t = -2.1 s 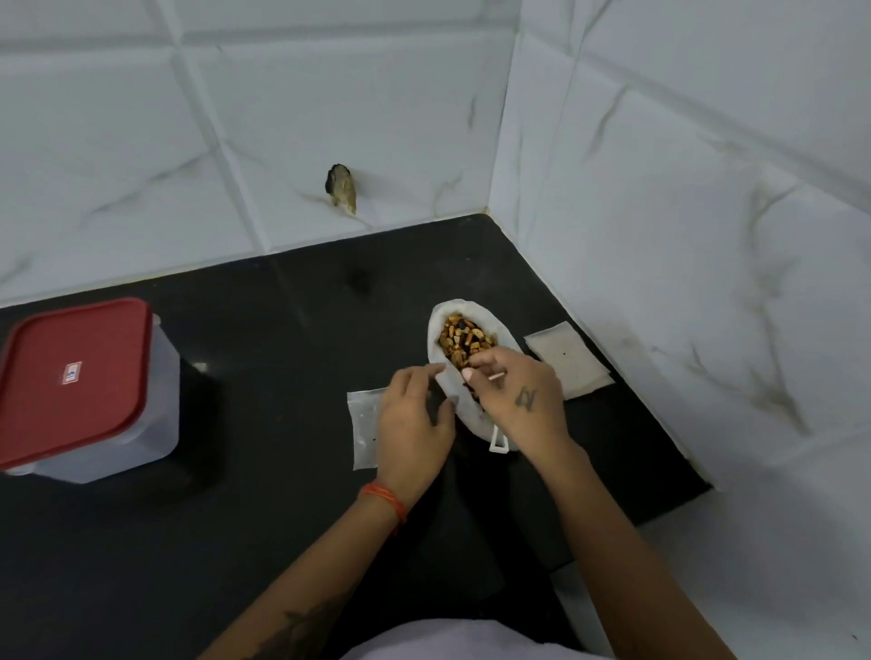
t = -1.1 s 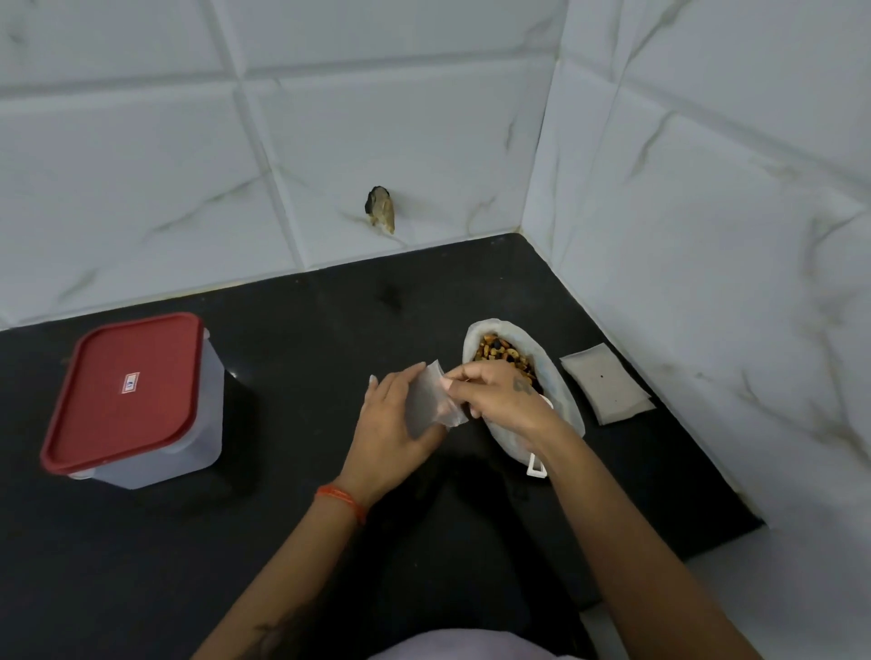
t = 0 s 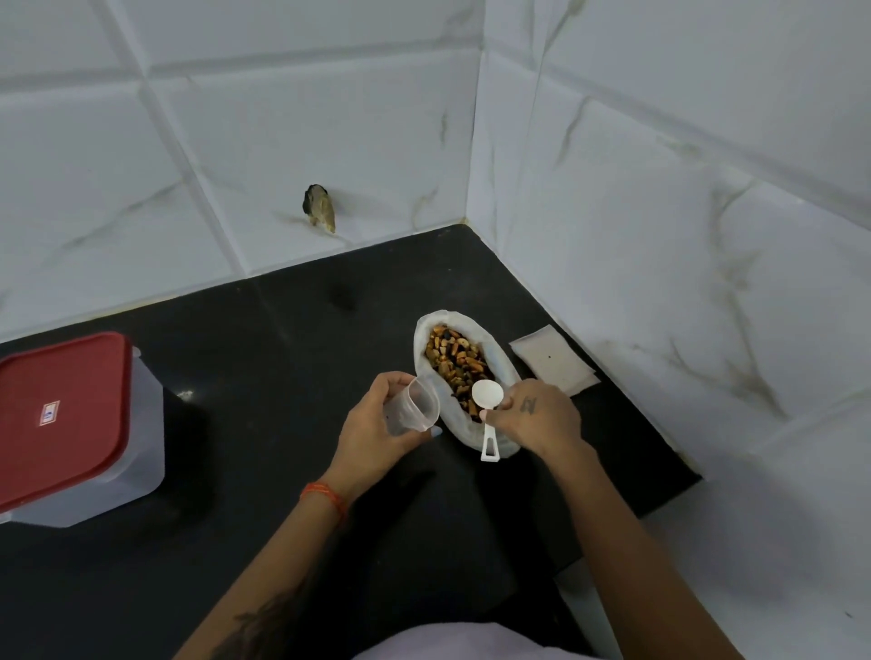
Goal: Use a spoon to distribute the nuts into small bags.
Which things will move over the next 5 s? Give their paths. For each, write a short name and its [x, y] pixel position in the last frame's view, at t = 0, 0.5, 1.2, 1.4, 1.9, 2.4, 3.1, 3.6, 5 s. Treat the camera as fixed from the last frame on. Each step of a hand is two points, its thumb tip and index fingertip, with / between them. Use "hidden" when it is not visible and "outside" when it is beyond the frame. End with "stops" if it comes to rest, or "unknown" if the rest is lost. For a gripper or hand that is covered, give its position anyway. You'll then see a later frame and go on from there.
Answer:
small clear zip bag: [412, 410] [426, 409] [440, 401] [443, 400] [445, 395] [446, 394] [449, 394] [428, 385] [431, 355]
white plastic spoon: [489, 411] [501, 358] [510, 355] [511, 356] [500, 351] [514, 368] [506, 370] [504, 364] [509, 324]
left hand: [440, 431]/[417, 382] [454, 423]/[426, 384] [466, 412]/[431, 376] [467, 411]/[435, 375] [471, 409]/[441, 374] [473, 408]/[440, 374] [475, 410]/[441, 374] [457, 400]/[425, 366] [456, 370]/[429, 330]
right hand: [481, 411]/[504, 406] [492, 365]/[499, 359] [497, 364]/[497, 368] [499, 369]/[500, 377] [492, 367]/[496, 377] [500, 375]/[503, 383] [492, 371]/[494, 378] [497, 372]/[495, 377] [507, 328]/[494, 329]

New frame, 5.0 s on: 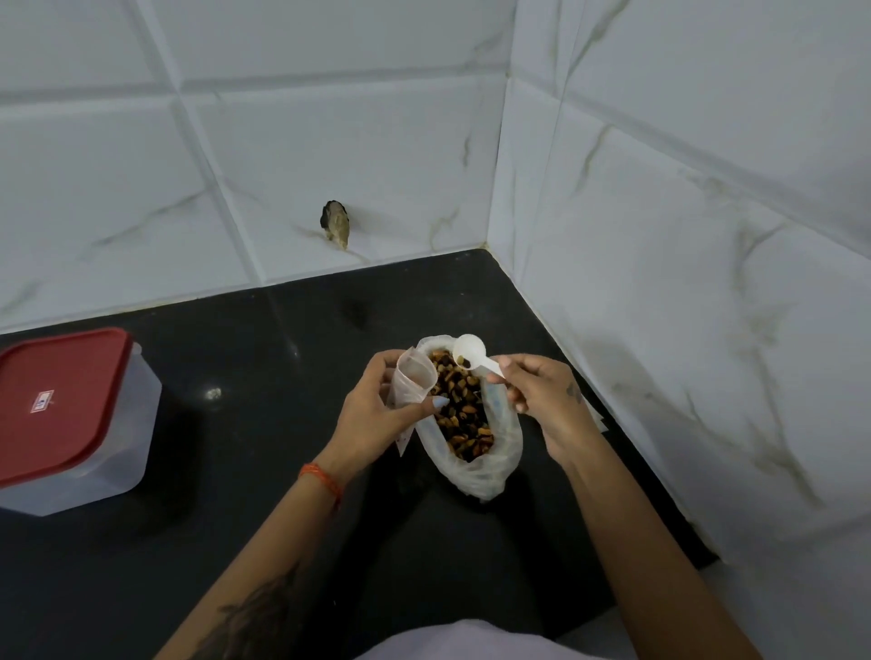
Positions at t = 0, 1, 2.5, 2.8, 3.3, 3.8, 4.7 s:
small clear zip bag: [411, 384] [406, 426] [418, 428] [412, 416] [426, 392] [438, 393] [419, 389]
white plastic spoon: [482, 359] [486, 390] [480, 417] [481, 406] [470, 380] [473, 377] [433, 374]
left hand: [439, 401]/[418, 356] [433, 445]/[412, 404] [444, 449]/[422, 403] [437, 437]/[415, 392] [457, 413]/[429, 365] [464, 407]/[452, 369] [450, 400]/[435, 361]
right hand: [501, 361]/[488, 361] [506, 391]/[495, 390] [491, 417]/[486, 417] [498, 412]/[492, 410] [491, 379]/[482, 375] [488, 390]/[480, 376] [466, 380]/[446, 368]

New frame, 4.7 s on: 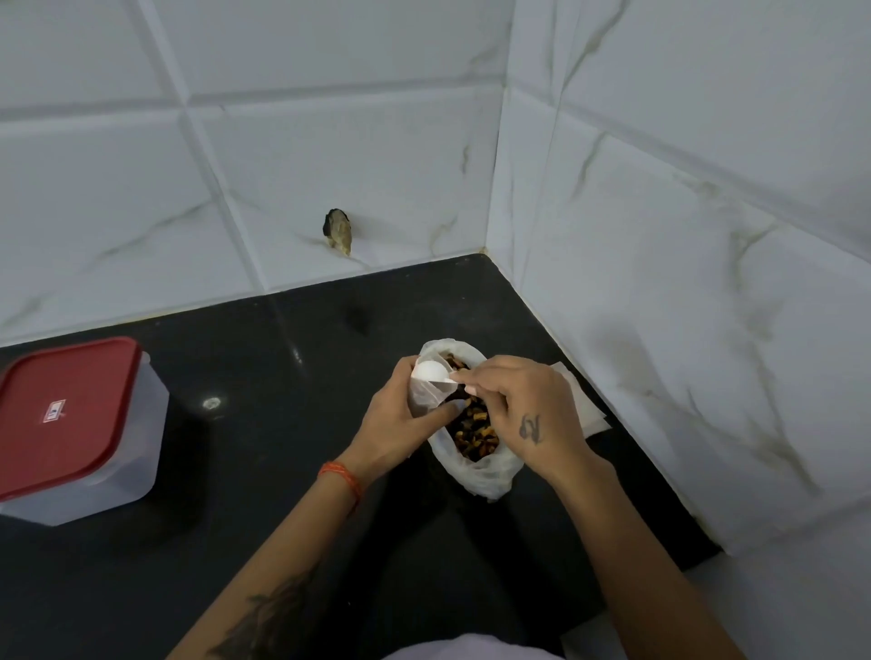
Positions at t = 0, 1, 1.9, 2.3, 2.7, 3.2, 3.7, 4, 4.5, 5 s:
small clear zip bag: [427, 391] [412, 406] [416, 432] [421, 431] [422, 428] [413, 422] [421, 391] [421, 388] [425, 383] [419, 387]
white plastic spoon: [441, 376] [476, 408] [481, 412] [480, 417] [475, 411] [483, 409] [471, 368] [451, 374] [454, 366] [480, 389]
left hand: [458, 401]/[442, 363] [436, 419]/[417, 396] [441, 447]/[419, 407] [445, 449]/[425, 411] [443, 450]/[426, 409] [436, 439]/[418, 406] [451, 406]/[432, 376] [454, 400]/[435, 370] [457, 399]/[439, 365] [456, 403]/[432, 366]
right hand: [474, 381]/[453, 369] [499, 409]/[478, 394] [498, 414]/[480, 406] [497, 419]/[487, 412] [495, 414]/[484, 410] [509, 420]/[496, 413] [499, 383]/[482, 369] [481, 387]/[463, 368] [485, 378]/[470, 358] [502, 407]/[497, 403]

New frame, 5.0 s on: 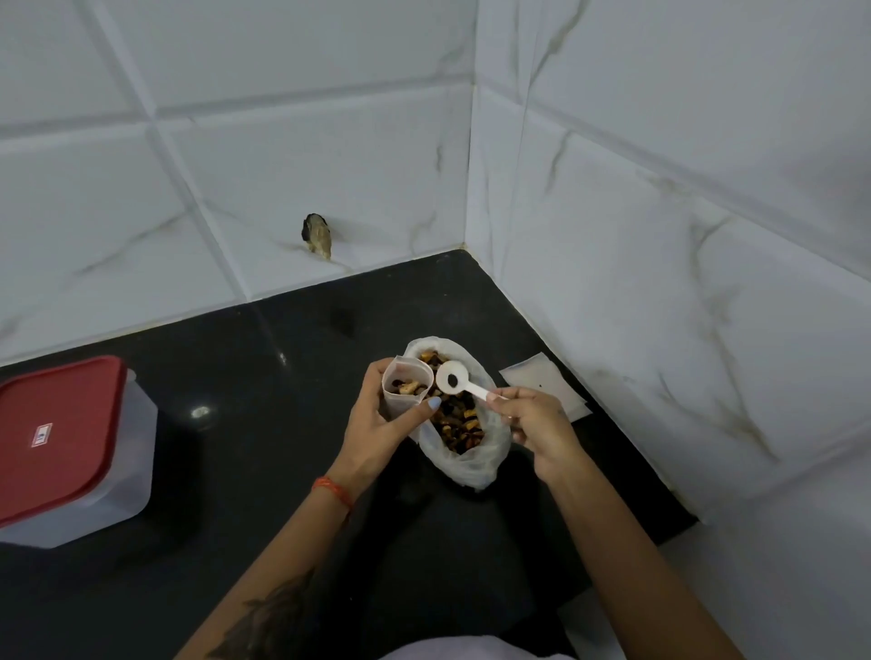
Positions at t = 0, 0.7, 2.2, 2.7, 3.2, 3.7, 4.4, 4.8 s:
small clear zip bag: [406, 388] [402, 394] [412, 425] [407, 421] [400, 415] [388, 419] [362, 420] [353, 421]
white plastic spoon: [465, 385] [474, 412] stops
left hand: [442, 402]/[417, 367] [445, 419]/[403, 377] [388, 385]/[392, 399] [390, 385]/[399, 384] [379, 379]/[391, 388] [366, 377]/[382, 384] [349, 386]/[359, 382] [329, 386]/[347, 386]
right hand: [487, 401]/[482, 398] [406, 409]/[415, 398] [416, 382]/[413, 384] [411, 378]/[404, 383] [411, 372]/[407, 379] [399, 371]/[395, 380] [373, 376]/[369, 380] [365, 375]/[363, 385]

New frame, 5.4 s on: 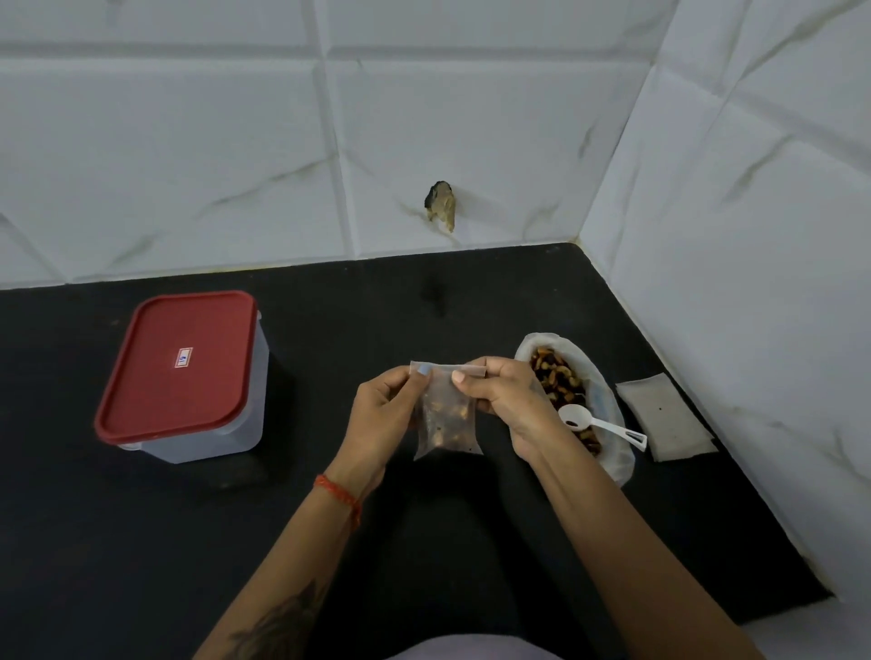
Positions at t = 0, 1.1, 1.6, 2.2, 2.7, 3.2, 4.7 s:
small clear zip bag: [446, 410] [337, 332] [332, 322] [338, 333] stops
small clear zip bag with a dark speck: [664, 416] [664, 416] [664, 416] [664, 416] [664, 416] [666, 412] [553, 400]
left hand: [425, 369]/[445, 375] [302, 315]/[311, 318] [340, 335]/[339, 318] [499, 301]/[481, 266] [693, 406]/[653, 362] [694, 418]/[650, 377] [609, 443]/[571, 346]
right hand: [451, 375]/[451, 378] [347, 303]/[354, 305] [349, 332]/[345, 315] [510, 305]/[513, 271] [699, 408]/[708, 388] [688, 426]/[695, 402] [586, 399]/[583, 387]

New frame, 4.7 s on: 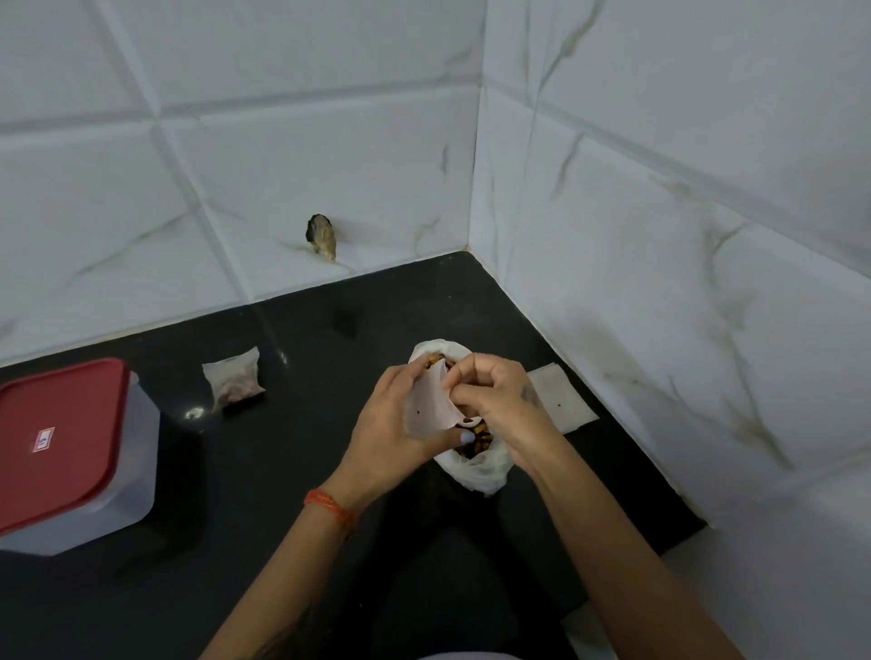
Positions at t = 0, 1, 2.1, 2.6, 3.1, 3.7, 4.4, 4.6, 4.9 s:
small clear zip bag with a dark speck: [430, 403] [407, 408] [415, 433] stops
left hand: [472, 432]/[432, 349] [438, 435]/[419, 377] [443, 450]/[413, 402] stops
right hand: [450, 396]/[440, 386] [485, 389]/[482, 371] [495, 422]/[485, 427] [482, 396]/[475, 392] [492, 395]/[482, 393] [474, 412]/[472, 407] [478, 409]/[480, 407] [477, 408]/[482, 407] [487, 408]/[488, 407]

